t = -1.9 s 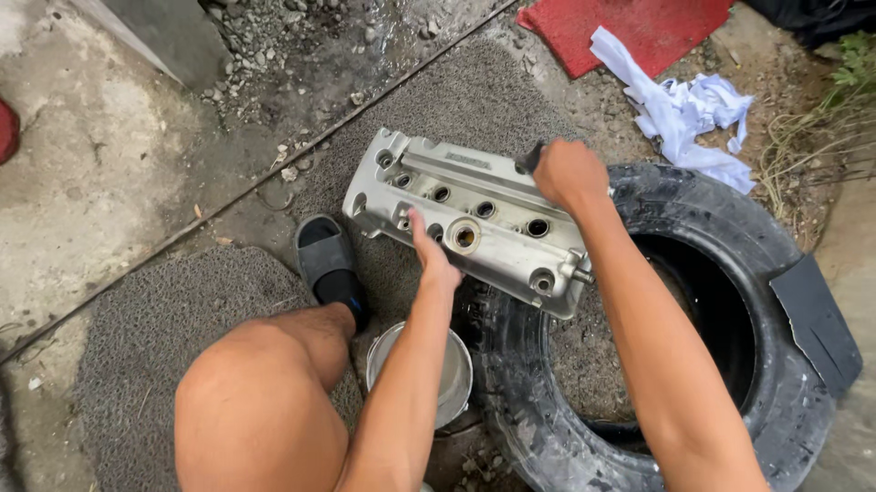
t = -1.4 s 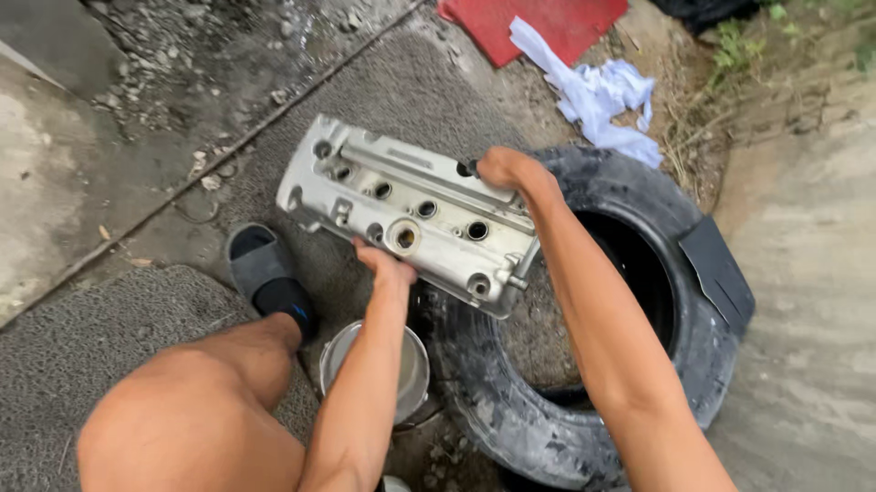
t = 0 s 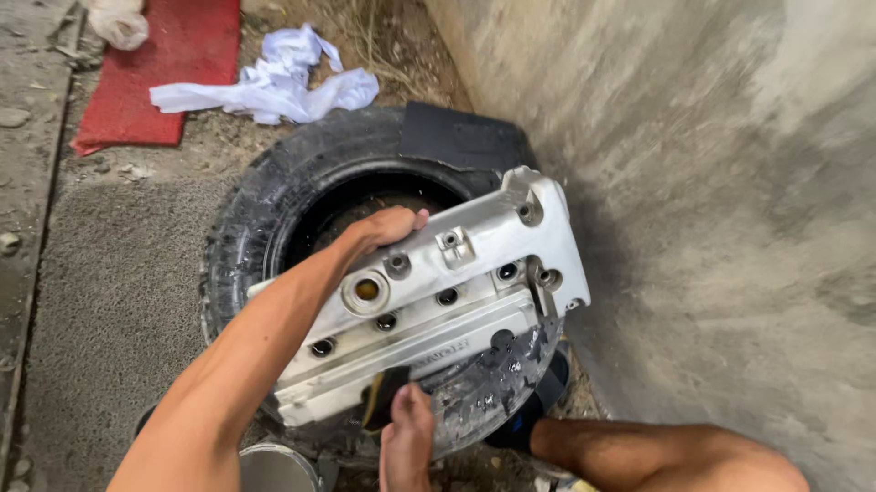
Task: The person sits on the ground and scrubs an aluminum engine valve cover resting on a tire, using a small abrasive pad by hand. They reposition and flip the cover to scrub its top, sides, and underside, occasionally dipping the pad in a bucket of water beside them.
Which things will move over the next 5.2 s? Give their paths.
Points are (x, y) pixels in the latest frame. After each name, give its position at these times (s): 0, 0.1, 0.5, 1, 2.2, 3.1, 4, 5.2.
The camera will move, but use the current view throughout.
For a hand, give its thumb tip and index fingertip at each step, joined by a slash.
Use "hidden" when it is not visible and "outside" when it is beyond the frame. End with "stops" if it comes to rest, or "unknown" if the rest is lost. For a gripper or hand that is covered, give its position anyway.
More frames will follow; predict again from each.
silver aluminum Honda valve cover: (422, 301) (424, 294) (421, 275) (420, 268) (388, 324) (360, 309) (390, 307) (390, 309)
small dark abrasive pad: (385, 396) (379, 399) (385, 382) (583, 175) hidden (313, 381) hidden (247, 393)
left hand: (424, 213)/(419, 236) (432, 210)/(423, 237) (437, 206)/(428, 225) (358, 178)/(358, 200) (343, 382)/(333, 367) (200, 381)/(228, 360) (221, 382)/(241, 371) (222, 379)/(248, 367)
right hand: (407, 383)/(391, 383) (404, 383)/(388, 383) (408, 359)/(394, 374) (602, 173)/(581, 181) (461, 303)/(430, 281) (312, 357)/(311, 354) (445, 339)/(434, 323) (264, 399)/(262, 388)

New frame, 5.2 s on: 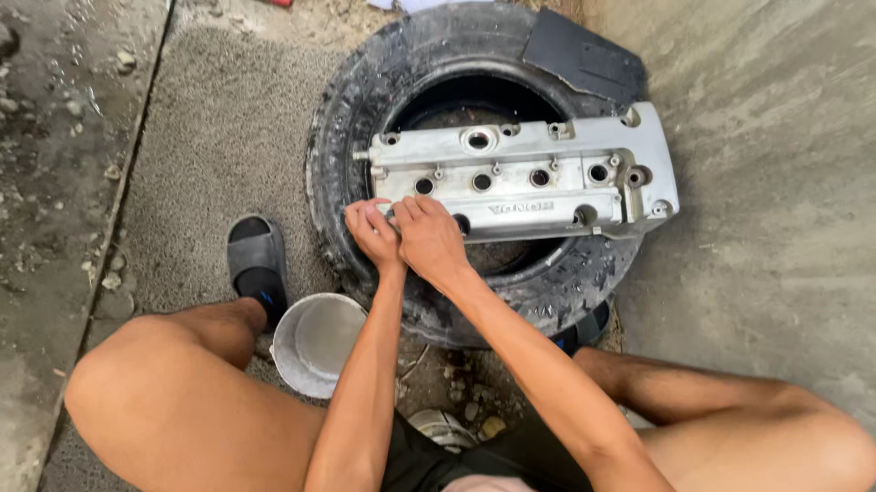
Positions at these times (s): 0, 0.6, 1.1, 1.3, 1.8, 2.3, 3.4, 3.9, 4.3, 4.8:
small dark abrasive pad: (391, 215) (444, 213) (454, 215) (381, 203) (464, 203) (568, 207) hidden (579, 134) (610, 141) (646, 149)
left hand: (371, 200)/(385, 200) (371, 204)/(384, 202) (367, 204)/(380, 200) (366, 199)/(372, 196) (445, 197)/(442, 190) (389, 207)/(388, 205) (369, 203)/(380, 199) (385, 200)/(391, 210) (386, 199)/(392, 209) (389, 203)/(387, 201)
right hand: (403, 223)/(403, 214) (461, 233)/(449, 202) (462, 224)/(465, 199) (400, 212)/(401, 205) (452, 216)/(453, 195) (582, 206)/(575, 195) (616, 182)/(604, 167) (577, 142)/(587, 119) (496, 154)/(505, 123) (494, 167)/(478, 140)

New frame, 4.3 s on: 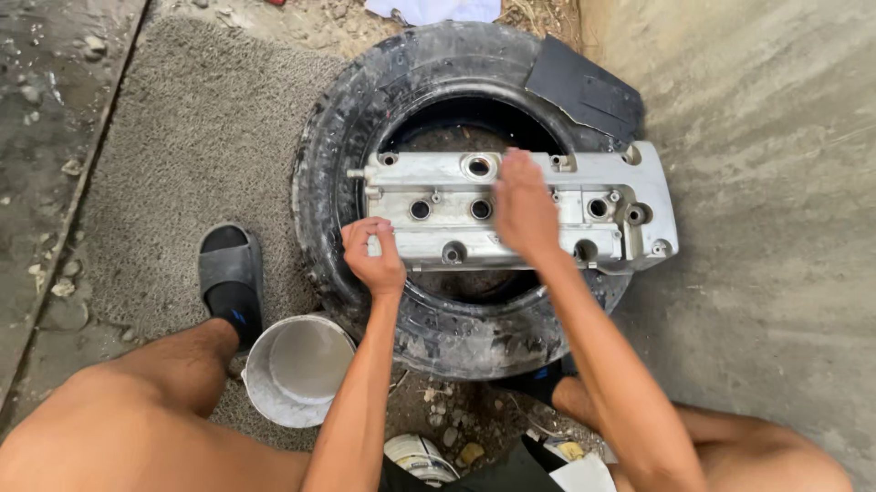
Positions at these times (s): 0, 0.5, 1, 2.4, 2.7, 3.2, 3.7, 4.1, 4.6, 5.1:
silver aluminum Honda valve cover: (517, 208) (518, 213) (521, 212) (499, 223) (499, 221) (504, 226) (509, 219) stops
small dark abrasive pad: (613, 180) (645, 189) (675, 198) hidden hidden (620, 236) (627, 250) (633, 262) (639, 275) (648, 239)
left hand: (384, 224)/(389, 234) (387, 228)/(385, 225) (392, 196)/(379, 179) (351, 230)/(361, 227) (351, 228)/(366, 231) (401, 221)/(396, 220) (545, 276)/(540, 237) (549, 275)/(543, 235) (551, 271)/(544, 234) (544, 275)/(540, 236)
right hand: (500, 184)/(510, 154) (499, 200)/(485, 172) (678, 201)/(657, 212) (421, 269)/(418, 257) (427, 270)/(405, 249) (619, 259)/(619, 228) (613, 283)/(605, 237) (616, 290)/(606, 243) (662, 298)/(651, 271) (655, 249)/(662, 232)

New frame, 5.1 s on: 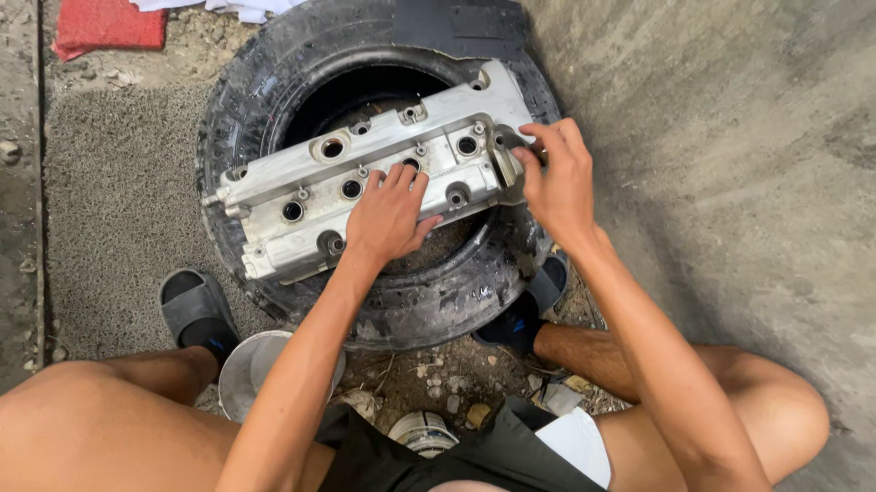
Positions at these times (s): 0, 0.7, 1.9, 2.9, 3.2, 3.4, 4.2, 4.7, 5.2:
small dark abrasive pad: (512, 148) (487, 158) hidden (497, 133) (492, 134) (501, 133) (488, 127) (500, 120) (496, 125)
left hand: (438, 221)/(418, 183) (436, 216)/(419, 182) (435, 215)/(415, 184) (431, 219)/(410, 181) (432, 218)/(410, 183) (433, 219)/(410, 182) (493, 132)/(460, 117) (499, 130)/(479, 130) (504, 132)/(475, 127)
right hand: (523, 156)/(522, 135) (479, 184)/(480, 156) (551, 105)/(524, 73) (527, 138)/(513, 136) (515, 138)/(505, 130) (523, 135)/(513, 125) (523, 99)/(537, 96) (525, 113)/(531, 126) (528, 117)/(535, 128)

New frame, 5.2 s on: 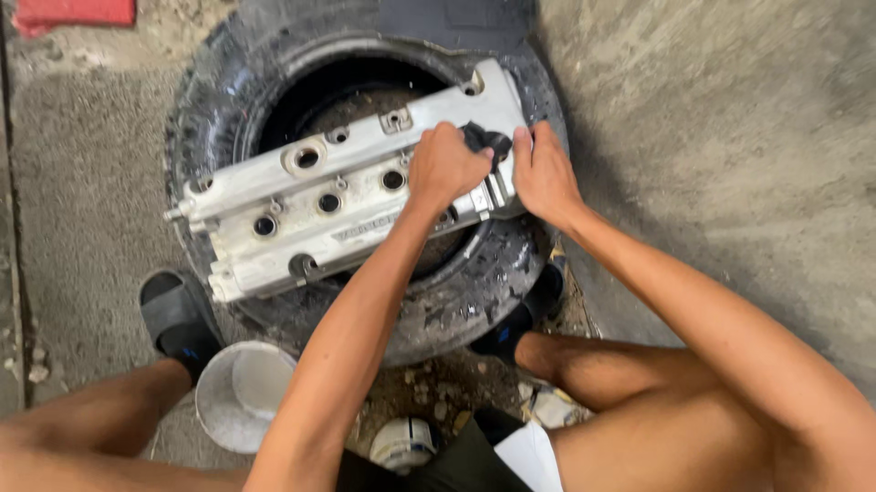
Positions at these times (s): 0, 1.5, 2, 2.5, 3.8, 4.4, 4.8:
small dark abrasive pad: (486, 141) (458, 124) (479, 135) (485, 141) (483, 136) (474, 132) (497, 148)
left hand: (495, 150)/(464, 140) (453, 128)/(440, 123) (496, 158)/(466, 156) (498, 159)/(479, 146) (493, 145)/(477, 149) (467, 150)/(481, 131) (485, 173)/(488, 159)

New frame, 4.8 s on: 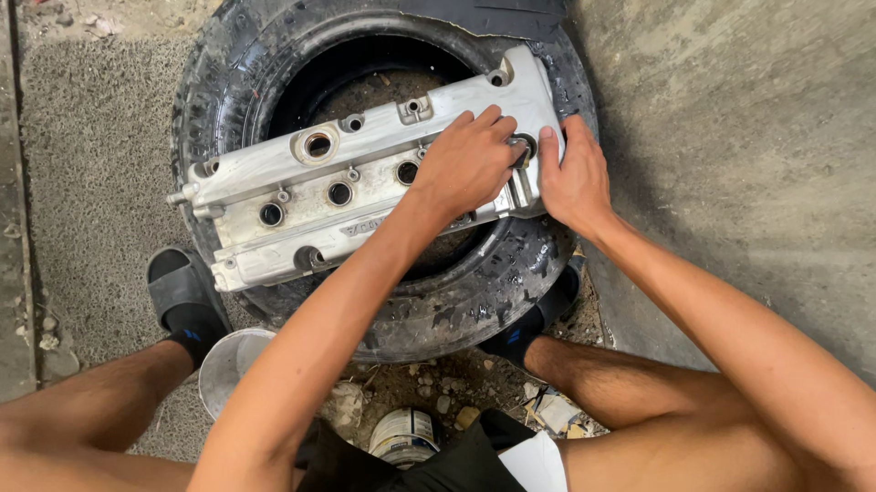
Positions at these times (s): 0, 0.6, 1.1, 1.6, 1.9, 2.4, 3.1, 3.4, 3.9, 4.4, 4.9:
small dark abrasive pad: (520, 148) (523, 149) (513, 145) (524, 145) (514, 146) (456, 145) (460, 212) (461, 218) (435, 281) (275, 388) (278, 368)
left hand: (505, 173)/(509, 158) (511, 182)/(516, 161) (513, 175)/(529, 158) (515, 159)/(519, 150) (509, 174)/(525, 154) (445, 148)/(450, 140) (457, 254)/(456, 218) (459, 253)/(453, 219) (426, 304)/(427, 279) (278, 387)/(270, 370) (281, 357)/(292, 340)

